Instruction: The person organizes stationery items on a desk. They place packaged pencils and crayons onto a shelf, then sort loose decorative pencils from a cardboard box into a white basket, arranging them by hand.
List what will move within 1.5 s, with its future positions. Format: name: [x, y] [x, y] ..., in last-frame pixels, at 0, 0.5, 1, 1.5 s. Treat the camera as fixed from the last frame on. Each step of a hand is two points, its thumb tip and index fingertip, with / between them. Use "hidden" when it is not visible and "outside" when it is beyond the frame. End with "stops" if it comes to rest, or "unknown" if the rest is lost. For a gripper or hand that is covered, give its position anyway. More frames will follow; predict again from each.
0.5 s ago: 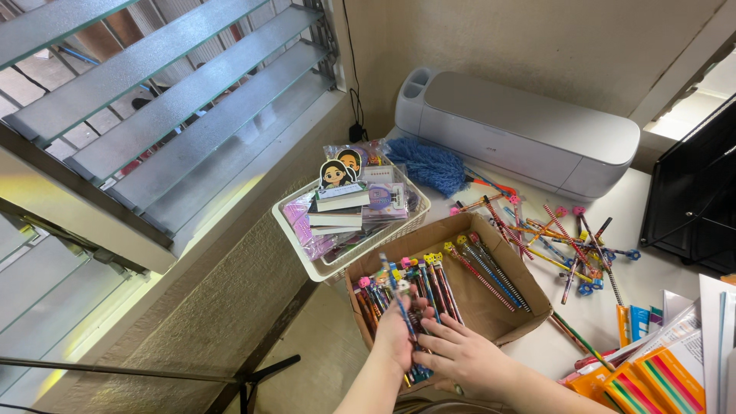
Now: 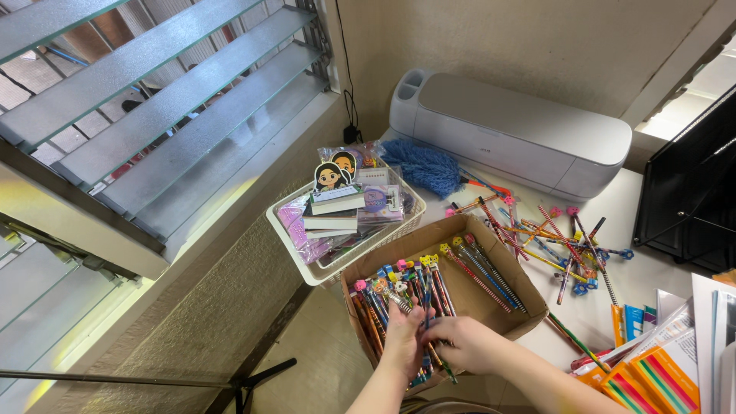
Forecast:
decorative pencil with eraser topper: [437, 352] [448, 307] [449, 306] hidden
left hand: [423, 313]/[393, 308] [432, 329]/[427, 313] [416, 319]/[407, 302] [422, 338]/[436, 316]
right hand: [441, 361]/[422, 355] [457, 311]/[452, 298] [453, 307]/[452, 294] [440, 309]/[442, 319]

